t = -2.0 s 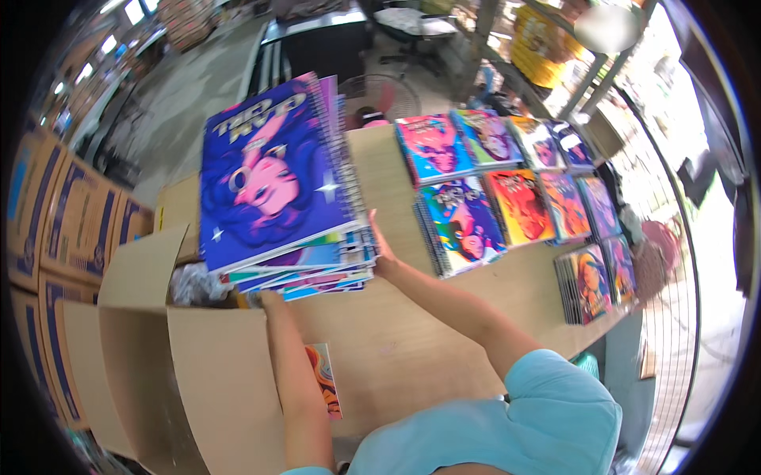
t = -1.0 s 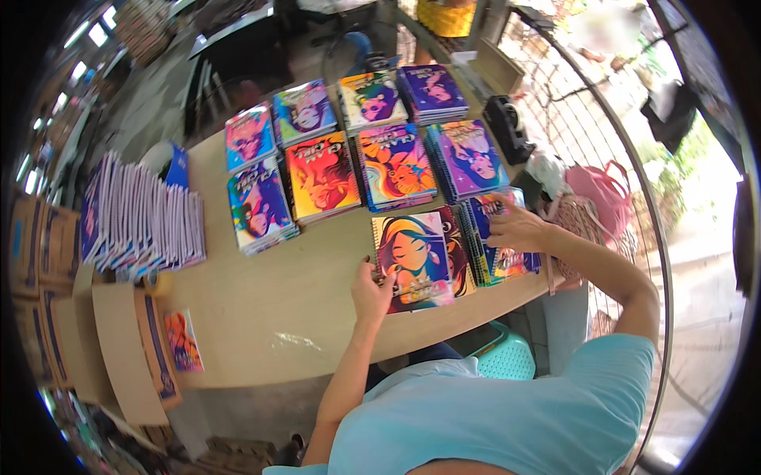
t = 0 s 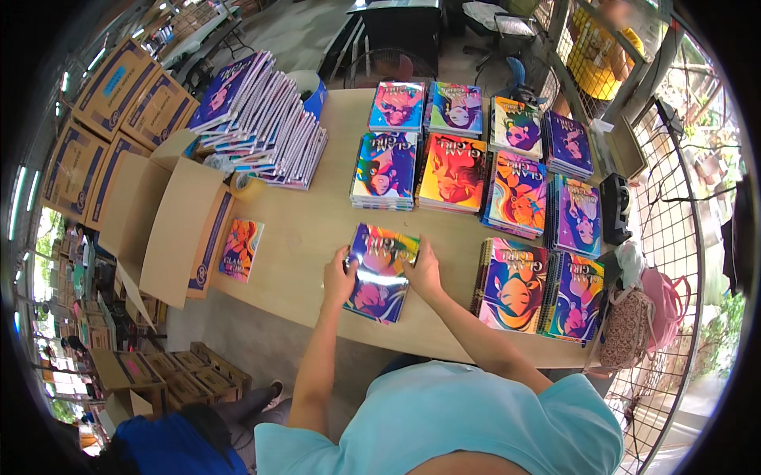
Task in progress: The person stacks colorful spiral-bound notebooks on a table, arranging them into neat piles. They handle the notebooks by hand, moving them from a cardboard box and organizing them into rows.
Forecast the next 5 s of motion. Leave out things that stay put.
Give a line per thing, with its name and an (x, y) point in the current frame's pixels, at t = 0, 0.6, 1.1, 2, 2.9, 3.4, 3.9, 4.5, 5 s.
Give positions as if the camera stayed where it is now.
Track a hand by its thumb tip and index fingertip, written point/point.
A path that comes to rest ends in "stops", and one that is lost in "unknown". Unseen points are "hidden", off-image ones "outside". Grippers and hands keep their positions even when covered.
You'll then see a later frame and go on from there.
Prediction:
purple and yellow swirl notebook: (380, 273) (382, 289) (382, 289) hidden hidden hidden hidden hidden hidden
blue and teal notebook: (385, 166) (389, 169) (366, 203) hidden hidden hidden hidden hidden hidden
pink and cyan notebook: (397, 106) (401, 111) (513, 91) (358, 262) hidden hidden hidden hidden hidden
red and yellow notebook: (453, 172) (453, 172) (453, 172) (453, 172) (334, 273) hidden hidden hidden hidden
green and lavender notebook: (455, 109) (455, 109) (455, 109) (454, 107) (382, 268) (361, 271) (361, 271) hidden hidden
orange ponytail girl notebook: (518, 192) (518, 192) (518, 192) (518, 192) (518, 192) (518, 192) (520, 191) (326, 283) hidden
cream sunglasses girl notebook: (516, 126) (516, 126) (516, 126) (516, 126) (516, 126) (516, 126) (534, 117) (361, 283) (365, 276)
left hand: (357, 265)/(347, 248) (409, 179)/(423, 179) (354, 182)/(357, 174) (428, 216)/(440, 199) (332, 249)/(329, 236) (469, 245)/(478, 226) (545, 212)/(557, 214) (316, 261)/(322, 256) (580, 238)/(595, 225)
right hand: (405, 263)/(423, 236) (413, 108)/(427, 102) (546, 132)/(549, 117) (467, 126)/(481, 119) (406, 272)/(416, 246) (512, 162)/(523, 150) (545, 114)/(557, 105) (382, 288)/(403, 262) (577, 150)/(593, 145)

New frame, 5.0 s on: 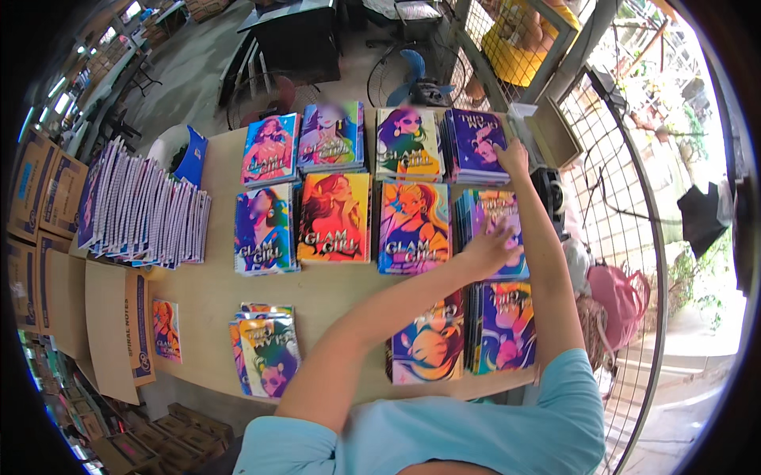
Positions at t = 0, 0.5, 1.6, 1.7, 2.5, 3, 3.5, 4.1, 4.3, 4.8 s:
lilac makeup girl notebook: (496, 233) (483, 232) (235, 361) (235, 361) hidden hidden hidden hidden hidden hidden
dark purple notebook: (480, 142) (502, 91) (270, 368) (270, 368) hidden hidden hidden hidden hidden hidden
headband girl notebook: (427, 338) (427, 338) (425, 329) (425, 329) (264, 351) hidden hidden hidden hidden hidden
purple and yellow swirl notebook: (505, 327) (505, 327) (504, 323) (505, 322) (316, 393) (259, 362) (263, 359) hidden hidden hidden
blue and teal notebook: (264, 228) (264, 228) (264, 228) (264, 228) (264, 228) (264, 228) (255, 230) (242, 356) (240, 358) hidden
pink and cyan notebook: (270, 148) (270, 148) (270, 148) (270, 148) (270, 148) (270, 148) (270, 146) (271, 369) (270, 370) (261, 361)
left hand: (503, 259)/(520, 241) (501, 266)/(515, 259) (462, 350)/(483, 342) (467, 347)/(487, 339) (241, 344)/(243, 337) (235, 340)/(219, 318) (239, 241)/(226, 227) (235, 359)/(233, 347) (234, 362)/(221, 347) (328, 227)/(306, 216)
right hand: (490, 147)/(510, 137) (519, 119)/(525, 103) (523, 312)/(543, 299) (526, 313)/(547, 300) (348, 374)/(351, 342) (285, 313)/(299, 276) (254, 148)/(248, 150) (285, 350)/(305, 322) (288, 342)/(316, 308) (329, 146)/(308, 132)

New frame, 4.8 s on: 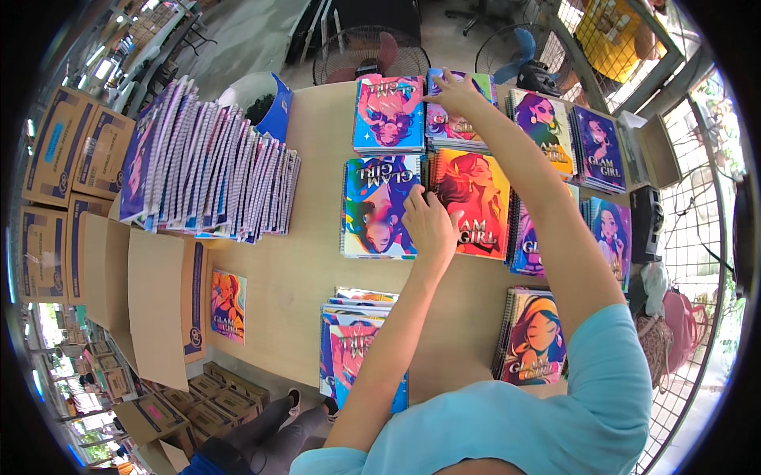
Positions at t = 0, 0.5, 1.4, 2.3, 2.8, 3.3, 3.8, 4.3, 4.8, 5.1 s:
red and yellow notebook: (471, 203) (364, 308) hidden hidden hidden hidden hidden hidden hidden hidden
green and lavender notebook: (461, 107) (467, 89) (363, 372) hidden hidden hidden hidden hidden hidden hidden
orange ponytail girl notebook: (535, 235) (535, 235) (535, 235) (354, 355) (315, 354) hidden hidden hidden hidden hidden
cream sunglasses girl notebook: (543, 131) (543, 131) (545, 134) (496, 282) (359, 366) (359, 357) (396, 373) (396, 373) hidden hidden
lilac makeup girl notebook: (610, 241) (610, 241) (610, 241) (610, 241) (610, 241) (610, 241) (610, 241) (602, 238) (316, 348) hidden
dark purple notebook: (599, 147) (599, 147) (599, 147) (599, 147) (599, 147) (599, 147) (600, 149) (599, 148) (375, 366) (352, 353)
left hand: (456, 211)/(432, 195) (329, 319)/(317, 286) (512, 300)/(502, 273) (321, 359)/(309, 337) (317, 403)/(326, 374) (289, 342)/(322, 331) (559, 302)/(555, 278) (589, 248)/(581, 237) (314, 351)/(307, 330) (314, 361)/(306, 334)
right hand: (450, 116)/(425, 96) (507, 91)/(500, 76) (536, 170)/(534, 151) (536, 254)/(542, 225) (344, 312)/(358, 279) (386, 357)/(403, 333) (605, 174)/(598, 157) (611, 146)/(605, 140) (408, 347)/(410, 317) (397, 342)/(425, 314)

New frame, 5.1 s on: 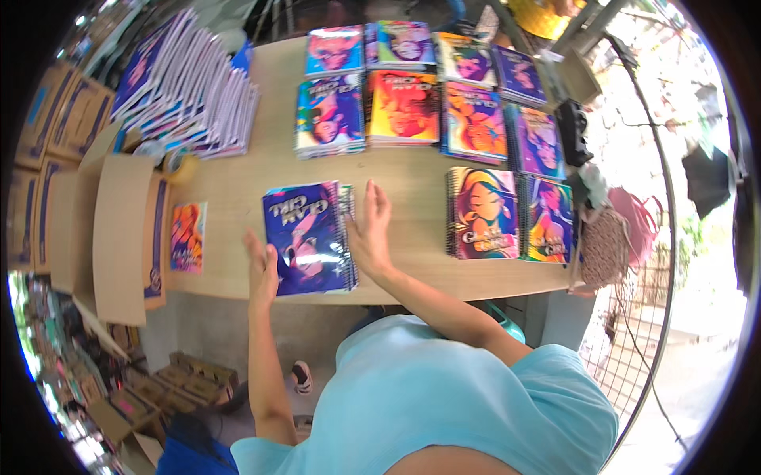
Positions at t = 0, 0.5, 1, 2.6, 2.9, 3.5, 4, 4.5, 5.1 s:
headband girl notebook: (484, 213) (482, 209) (268, 246) hidden hidden hidden hidden hidden hidden
purple and yellow swirl notebook: (548, 220) (551, 220) (331, 236) hidden hidden hidden hidden hidden hidden
blue and teal notebook: (329, 112) (329, 112) (329, 112) (303, 248) (311, 297) hidden hidden hidden hidden
pink and cyan notebook: (334, 50) (334, 50) (334, 50) (380, 174) (301, 231) (320, 209) (320, 209) (320, 209) hidden
red and yellow notebook: (403, 107) (403, 107) (403, 107) (403, 107) (403, 107) (403, 107) (406, 104) (273, 237) (296, 235)
green and lavender notebook: (404, 43) (404, 43) (404, 43) (404, 43) (404, 43) (410, 44) (402, 42) (394, 48) (354, 165)
left hand: (270, 244)/(262, 229) (463, 205)/(444, 193) (271, 237)/(261, 222) (262, 203)/(265, 194) (270, 234)/(249, 224) (360, 259)/(375, 201) (435, 111)/(439, 110) (224, 205)/(220, 194) (263, 221)/(249, 206)
right hand: (348, 220)/(371, 183) (546, 223)/(535, 218) (363, 221)/(363, 192) (420, 185)/(421, 136) (344, 235)/(368, 195) (420, 45)/(435, 39) (419, 30)/(429, 16) (402, 50)/(422, 51) (388, 177)/(401, 137)

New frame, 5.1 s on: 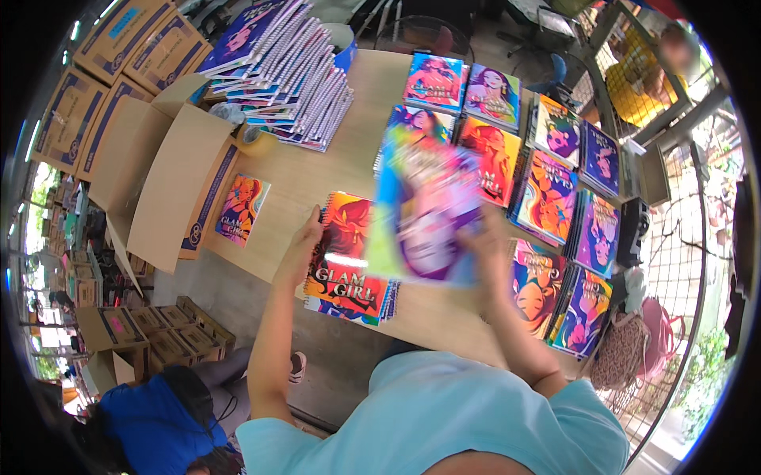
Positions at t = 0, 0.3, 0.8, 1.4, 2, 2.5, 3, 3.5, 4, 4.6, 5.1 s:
red and yellow notebook: (351, 252) (340, 308) hidden hidden hidden hidden hidden hidden hidden hidden hidden
green and lavender notebook: (428, 208) (358, 250) (345, 252) hidden hidden hidden hidden hidden hidden hidden hidden
orange ponytail girl notebook: (547, 197) (547, 197) (546, 198) (357, 201) hidden hidden hidden hidden hidden hidden hidden
cream sunglasses girl notebook: (556, 131) (556, 131) (555, 133) (568, 131) (369, 247) (364, 246) (364, 246) hidden hidden hidden hidden
lilac makeup girl notebook: (597, 234) (597, 234) (597, 234) (597, 234) (597, 234) (597, 234) (597, 233) (389, 239) hidden hidden hidden
dark purple notebook: (601, 160) (601, 160) (601, 160) (601, 160) (601, 160) (601, 160) (593, 160) (554, 225) (347, 260) (339, 257) hidden
headband girl notebook: (534, 287) (534, 287) (534, 287) (534, 287) (534, 287) (534, 287) (534, 287) (534, 287) (534, 287) (523, 286) (360, 254)
purple and yellow swirl notebook: (583, 311) (583, 311) (583, 311) (583, 311) (583, 311) (583, 311) (583, 311) (583, 311) (583, 311) (578, 308) (501, 286)
left hand: (324, 228)/(314, 207) (333, 232)/(309, 199) (563, 222)/(573, 220) (317, 156)/(312, 142) (314, 211)/(333, 207) (573, 280)/(595, 260) (618, 251)/(630, 246) (372, 198)/(367, 160) (333, 231)/(321, 199) (554, 303)/(556, 303) (326, 220)/(327, 208)
right hand: (457, 234)/(479, 197) (428, 257)/(467, 221) (564, 142)/(581, 141) (582, 138)/(600, 125) (381, 275)/(422, 244) (609, 209)/(612, 204) (605, 169)/(617, 171) (601, 247)/(608, 210) (373, 264)/(414, 236) (587, 310)/(603, 302) (545, 280)/(548, 258)

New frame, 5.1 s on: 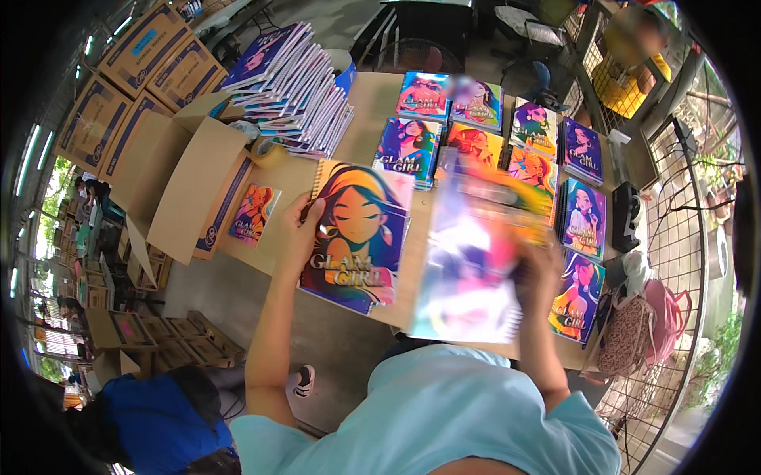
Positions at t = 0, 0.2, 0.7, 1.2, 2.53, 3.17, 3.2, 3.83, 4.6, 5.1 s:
purple and yellow swirl notebook: (478, 249) (352, 249) (349, 239) (349, 239) hidden hidden hidden hidden hidden hidden
blue and teal notebook: (408, 150) (408, 150) (406, 149) (396, 128) (306, 221) hidden hidden hidden hidden hidden
pink and cyan notebook: (423, 95) (423, 95) (423, 95) (424, 80) (392, 210) (392, 210) (392, 210) hidden hidden hidden
red and yellow notebook: (473, 148) (473, 148) (473, 148) (473, 148) (468, 160) (329, 227) (344, 232) (313, 239) hidden hidden
green and lavender notebook: (477, 102) (477, 102) (477, 102) (477, 102) (475, 107) (489, 95) (487, 98) (356, 254) (327, 267) hidden
orange ponytail girl notebook: (533, 180) (533, 180) (533, 180) (533, 180) (533, 180) (533, 180) (533, 180) (533, 180) (526, 185) (340, 235)
cream sunglasses girl notebook: (534, 126) (534, 126) (534, 126) (534, 126) (534, 126) (534, 126) (534, 126) (534, 126) (526, 125) (500, 138)
left hand: (323, 200)/(326, 194) (318, 223)/(319, 208) (385, 151)/(373, 139) (383, 122)/(373, 115) (454, 162)/(439, 149) (293, 227)/(289, 206) (303, 233)/(295, 212) (311, 217)/(320, 217) (510, 187)/(499, 176) (296, 239)/(292, 220)
right hand: (520, 242)/(524, 226) (387, 240)/(419, 219) (438, 131)/(438, 114) (416, 89)/(403, 87) (462, 115)/(450, 106) (476, 99)/(465, 97) (482, 97)/(470, 95) (389, 219)/(424, 203) (518, 139)/(502, 127) (540, 116)/(546, 104)

